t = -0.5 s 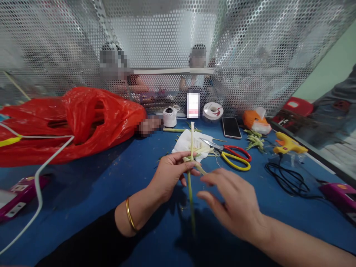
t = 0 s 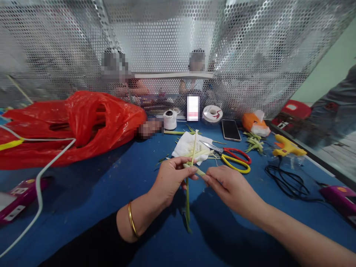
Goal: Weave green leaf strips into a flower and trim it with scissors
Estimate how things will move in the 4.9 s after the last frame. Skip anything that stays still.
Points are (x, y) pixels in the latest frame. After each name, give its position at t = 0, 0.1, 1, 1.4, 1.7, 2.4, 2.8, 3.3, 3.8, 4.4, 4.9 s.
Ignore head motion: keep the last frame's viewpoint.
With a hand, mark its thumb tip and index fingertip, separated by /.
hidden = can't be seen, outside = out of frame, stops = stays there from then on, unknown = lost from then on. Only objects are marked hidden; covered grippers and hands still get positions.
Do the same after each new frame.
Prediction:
woven green leaf strips: (190, 166) (188, 162) (203, 184) (204, 186) (203, 177) (195, 172) (195, 174) (198, 167) (196, 173) (194, 171) (195, 168)
left hand: (199, 167)/(196, 161) (197, 164)/(193, 159) (211, 185)/(210, 188) (213, 190)/(212, 191) (212, 177)/(208, 182) (205, 180)/(202, 159) (203, 184)/(194, 149) (196, 160)/(186, 158) (204, 171)/(206, 176) (203, 173)/(205, 178) (202, 170)/(205, 174)
right hand: (204, 176)/(212, 189) (207, 176)/(216, 189) (208, 165)/(210, 170) (206, 164)/(208, 169) (206, 159)/(209, 169) (197, 151)/(198, 160) (190, 168)/(190, 172) (194, 151)/(198, 157) (190, 161)/(193, 165) (193, 161)/(198, 165) (195, 158)/(193, 167)

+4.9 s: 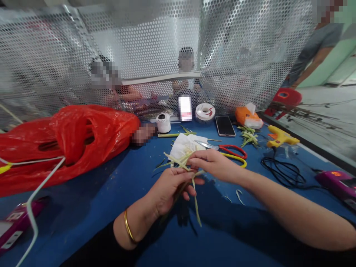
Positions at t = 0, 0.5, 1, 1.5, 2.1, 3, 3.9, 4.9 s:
woven green leaf strips: (190, 171) (189, 177) (180, 159) (181, 161) (181, 162) (178, 159) (181, 165) (190, 180)
left hand: (197, 173)/(201, 176) (197, 177)/(197, 182) (186, 165)/(188, 157) (187, 164)/(188, 155) (186, 163)/(188, 155) (183, 165)/(187, 154) (188, 162)/(189, 164) (198, 179)/(197, 182)
right hand: (189, 162)/(188, 171) (195, 163)/(196, 168) (188, 178)/(188, 179) (184, 179)/(192, 192) (185, 183)/(194, 191) (190, 166)/(195, 162) (190, 180)/(191, 189) (190, 161)/(194, 166)

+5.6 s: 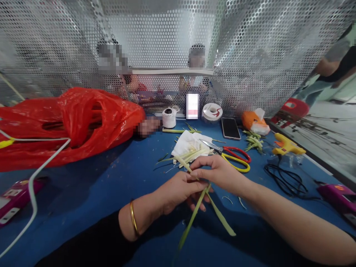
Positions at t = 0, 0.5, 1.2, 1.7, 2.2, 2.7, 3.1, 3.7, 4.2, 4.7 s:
woven green leaf strips: (205, 187) (202, 188) (189, 162) (191, 162) (191, 161) (190, 162) (189, 161) (189, 161) (192, 161) (188, 159)
left hand: (211, 185)/(215, 194) (219, 194)/(215, 203) (196, 161)/(197, 159) (193, 159)/(198, 158) (195, 159)/(192, 159) (199, 161)/(191, 161) (197, 161)/(191, 161) (193, 156)/(193, 159) (191, 156)/(200, 158) (189, 158)/(192, 157)
right hand: (190, 174)/(191, 177) (193, 168)/(197, 173) (195, 171)/(205, 180) (196, 163)/(195, 165) (199, 159)/(205, 169) (197, 164)/(200, 172) (198, 161)/(202, 170) (196, 160)/(196, 164) (198, 157)/(193, 152) (201, 155)/(197, 156)

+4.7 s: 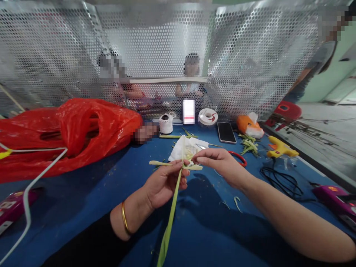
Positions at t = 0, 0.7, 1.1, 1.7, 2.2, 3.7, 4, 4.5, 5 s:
woven green leaf strips: (184, 165) (193, 182) (196, 188) (188, 167) (180, 160) (188, 158) (185, 165) (184, 165) (188, 171)
left hand: (184, 164)/(187, 163) (199, 182)/(201, 184) (204, 188)/(198, 192) (192, 171)/(193, 166) (183, 161)/(181, 156) (185, 157)/(187, 154) (183, 163)/(186, 163) (188, 170)/(188, 158) (200, 176)/(197, 171)
right hand: (195, 161)/(192, 162) (188, 171)/(192, 177) (191, 169)/(194, 175) (198, 154)/(197, 157) (191, 169)/(189, 177) (196, 161)/(194, 166) (191, 172)/(190, 175) (201, 159)/(197, 164) (199, 166)/(198, 169)

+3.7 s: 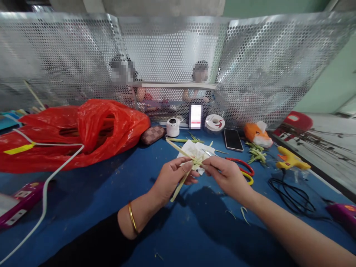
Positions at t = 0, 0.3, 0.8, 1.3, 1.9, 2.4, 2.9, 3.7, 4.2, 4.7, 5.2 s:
woven green leaf strips: (196, 162) (192, 169) (191, 168) (196, 176) (200, 192) (186, 172) (197, 168) (199, 185) (184, 171) (187, 176) (192, 176)
left hand: (194, 161)/(194, 158) (191, 167)/(193, 167) (195, 174)/(196, 162) (208, 182)/(204, 176) (211, 192)/(208, 197) (191, 168)/(196, 170) (200, 179)/(207, 163) (210, 190)/(211, 190) (187, 163)/(191, 164) (195, 171)/(198, 172) (195, 169)/(199, 171)
right hand: (204, 166)/(202, 171) (199, 176)/(197, 180) (208, 164)/(205, 169) (208, 171)/(206, 174) (202, 167)/(208, 175) (194, 200)/(190, 197) (210, 167)/(205, 166) (212, 164)/(209, 166) (190, 196)/(188, 193) (185, 203)/(177, 197) (202, 168)/(203, 172)

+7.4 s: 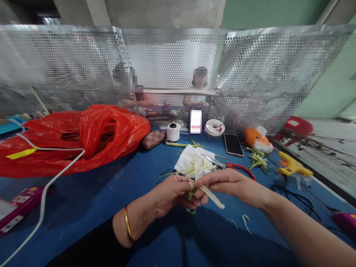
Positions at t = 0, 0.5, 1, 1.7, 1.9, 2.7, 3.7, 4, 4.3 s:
left hand: (201, 185)/(201, 195) (200, 188)/(203, 194) (201, 190)/(205, 195) (197, 186)/(203, 189) (197, 186)/(203, 190) (194, 184)/(206, 190) (195, 184)/(205, 192) (196, 185)/(206, 194) (194, 181)/(202, 186)
right hand: (207, 188)/(195, 188) (201, 178)/(200, 184) (198, 184)/(197, 190) (204, 183)/(209, 190) (206, 184)/(214, 191) (206, 186)/(213, 193) (205, 184)/(214, 190) (203, 185)/(210, 193) (198, 180)/(203, 192)

